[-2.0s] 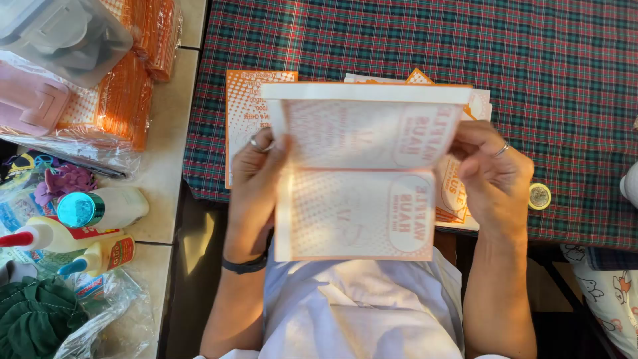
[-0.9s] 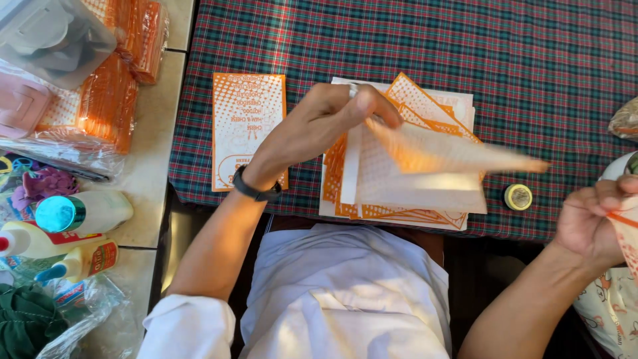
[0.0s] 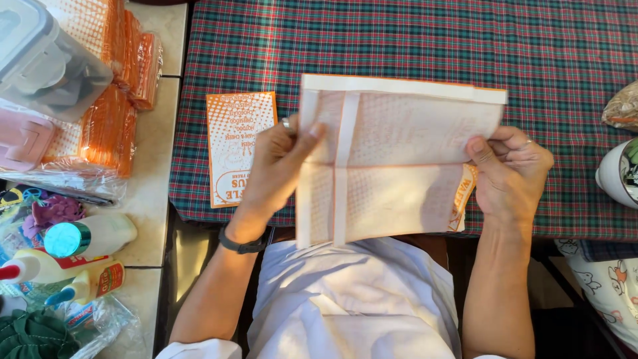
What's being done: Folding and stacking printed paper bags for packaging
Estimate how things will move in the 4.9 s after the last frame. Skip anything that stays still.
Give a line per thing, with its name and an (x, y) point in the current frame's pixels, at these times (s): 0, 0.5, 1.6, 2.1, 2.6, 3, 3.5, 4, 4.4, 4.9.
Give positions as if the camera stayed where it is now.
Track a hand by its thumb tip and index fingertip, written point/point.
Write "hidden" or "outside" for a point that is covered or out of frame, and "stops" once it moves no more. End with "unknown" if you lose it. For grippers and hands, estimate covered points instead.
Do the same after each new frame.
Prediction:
bunch of orange printed paper bags: (389, 163) (210, 136) (291, 146) (539, 159) (387, 169) (381, 170) (381, 170) hidden hidden hidden
bunch of orange printed paper bags: (239, 148) (239, 148) (239, 148) (239, 148) (239, 148) (239, 148) (239, 148) (239, 148) (222, 154) (220, 158)
left hand: (320, 130)/(327, 137) (144, 122)/(145, 124) (225, 130)/(235, 130) (333, 127)/(378, 144) (304, 123)/(339, 107) (380, 168)/(386, 135) (375, 185)/(372, 132) (282, 103)/(245, 74) (215, 95)/(179, 88) (197, 101)/(182, 102)
right hand: (472, 141)/(481, 129) (451, 161)/(440, 171) (511, 155)/(514, 151) (609, 165)/(614, 174) (451, 162)/(441, 174) (458, 166)/(442, 171) (374, 194)/(383, 148) (381, 199)/(392, 143) (392, 191)/(388, 147) (357, 181)/(355, 159)

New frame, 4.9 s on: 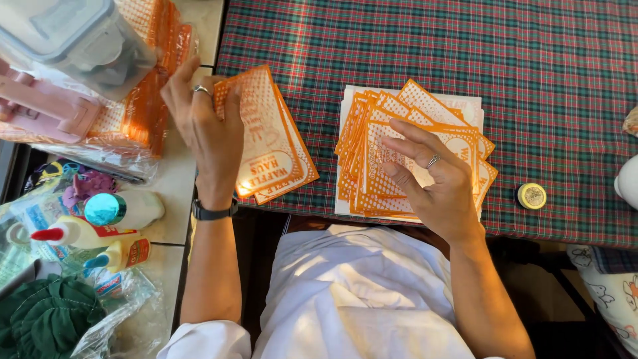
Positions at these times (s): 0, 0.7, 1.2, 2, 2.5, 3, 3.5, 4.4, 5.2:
bunch of orange printed paper bags: (259, 132) (386, 174) (410, 244) (407, 185) (295, 146) (390, 174) (310, 154) (394, 183) (363, 170)
left hand: (237, 80)/(223, 81) (304, 126)/(331, 106) (371, 188)/(385, 172) (346, 160)/(328, 176) (232, 129)/(228, 144) (322, 144)/(328, 146) (254, 135)/(242, 155) (321, 147)/(329, 153) (286, 139)/(279, 158)
right hand: (386, 163)/(386, 141) (424, 167)/(424, 147) (422, 202)/(416, 184) (465, 169)/(490, 157) (505, 159)/(518, 157) (450, 175)/(477, 145) (502, 164)/(520, 156) (469, 168)/(488, 150) (488, 165)/(485, 144)

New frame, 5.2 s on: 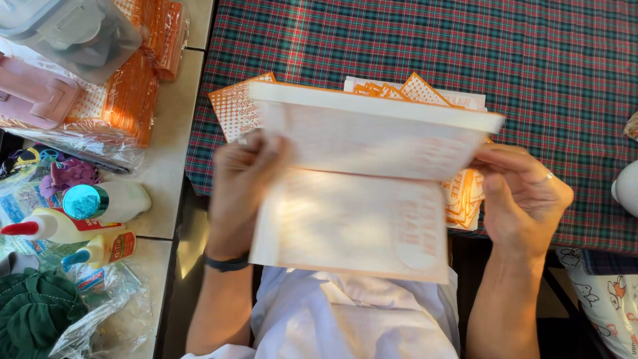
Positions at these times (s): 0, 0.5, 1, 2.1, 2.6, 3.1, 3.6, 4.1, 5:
bunch of orange printed paper bags: (361, 177) (305, 160) (414, 156) (406, 174) hidden hidden hidden hidden hidden
bunch of orange printed paper bags: (237, 110) (237, 110) (237, 110) (237, 110) (261, 144) (231, 128) (379, 213) (409, 209) (251, 144)
left hand: (282, 142)/(274, 162) (245, 138)/(244, 155) (333, 107)/(319, 130) (404, 184)/(395, 132) (254, 114)/(224, 95) (149, 106)/(154, 116) (284, 188)/(317, 165) (345, 172)/(349, 172) (162, 123)/(168, 139)
right hand: (489, 173)/(487, 151) (509, 156)/(519, 152) (510, 176)/(515, 160) (406, 186)/(409, 143) (418, 182)/(425, 133) (395, 201)/(396, 139) (428, 212)/(424, 160) (509, 176)/(470, 170) (480, 168)/(476, 175)

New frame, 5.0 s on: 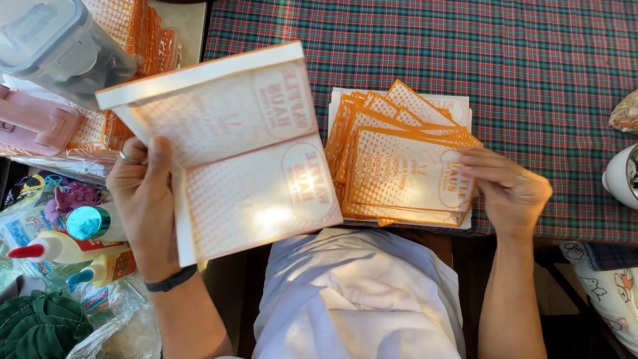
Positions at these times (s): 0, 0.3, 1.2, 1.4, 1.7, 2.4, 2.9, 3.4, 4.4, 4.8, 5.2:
bunch of orange printed paper bags: (244, 155) (364, 186) (266, 166) (352, 187) (377, 188) (252, 160) (373, 187) (360, 179) (381, 177) (386, 182) (259, 145)
left hand: (159, 140)/(166, 154) (290, 153)/(292, 157) (183, 146)/(191, 143) (280, 155)/(283, 160) (308, 159)/(317, 154) (168, 144)/(175, 147) (306, 158)/(316, 157) (291, 153)/(292, 158) (312, 144)/(320, 143) (315, 147)/(322, 150) (179, 133)/(180, 152)
right hand: (469, 165)/(465, 172) (459, 173)/(465, 153) (464, 173)/(446, 176) (462, 190)/(465, 153) (443, 182)/(468, 163) (478, 170)/(472, 179) (436, 167)/(463, 161) (468, 167)/(482, 156) (447, 163)/(469, 146) (462, 166)/(475, 145) (468, 175)/(474, 175)

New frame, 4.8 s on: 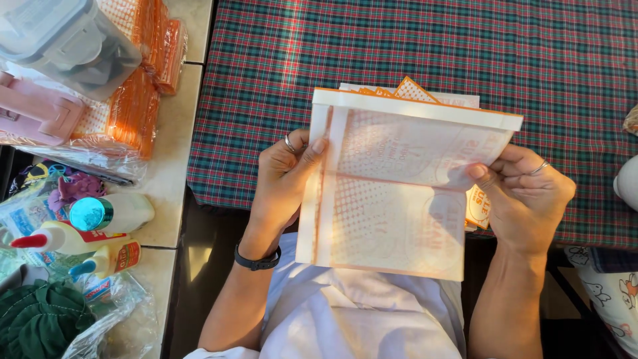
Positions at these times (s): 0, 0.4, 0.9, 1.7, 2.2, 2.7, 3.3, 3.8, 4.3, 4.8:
bunch of orange printed paper bags: (394, 182) (265, 141) (292, 150) (348, 169) (375, 177) (257, 143) (385, 186) (239, 137) (537, 113) (436, 165)
left hand: (322, 144)/(329, 148) (183, 128)/(184, 146) (205, 128)/(212, 132) (271, 130)/(280, 131) (299, 140)/(312, 138) (165, 130)/(172, 147) (301, 146)/(311, 144) (148, 124)/(151, 129) (452, 57)/(475, 31) (371, 124)/(409, 146)
right hand: (472, 167)/(487, 146) (477, 176)/(483, 177) (438, 168)/(430, 139) (477, 141)/(432, 120) (449, 160)/(467, 126) (474, 168)/(462, 177) (465, 168)/(478, 155) (477, 186)/(471, 180) (466, 193)/(454, 192) (463, 192)/(470, 195)

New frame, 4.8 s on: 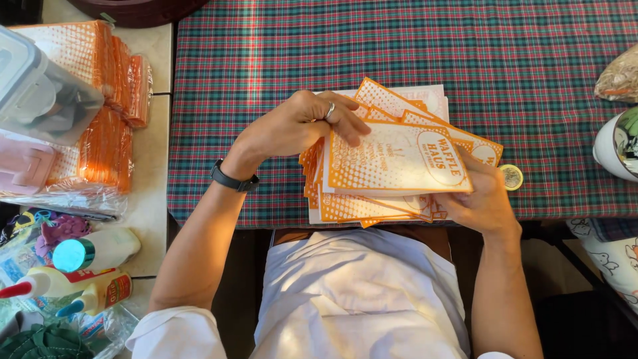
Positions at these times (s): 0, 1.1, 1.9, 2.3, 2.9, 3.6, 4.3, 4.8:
bunch of orange printed paper bags: (397, 158) (368, 165) hidden hidden hidden hidden hidden hidden
fanned pile of orange printed paper bags: (384, 155) (384, 155) (384, 158) (378, 168) (373, 181) (424, 24) outside (450, 3)
left hand: (326, 127)/(363, 143) (354, 171)/(349, 123) (384, 240)/(379, 259) (392, 201)/(400, 219) (374, 216)/(383, 208) (378, 89)/(339, 24) (415, 38)/outside (419, 52)/outside
right hand: (429, 180)/(437, 183) (356, 179)/(365, 132) (397, 141)/(406, 86) (372, 155)/(397, 121) (392, 173)/(375, 145) (415, 103)/(461, 20) (435, 64)/(471, 12) (413, 79)/(451, 29)

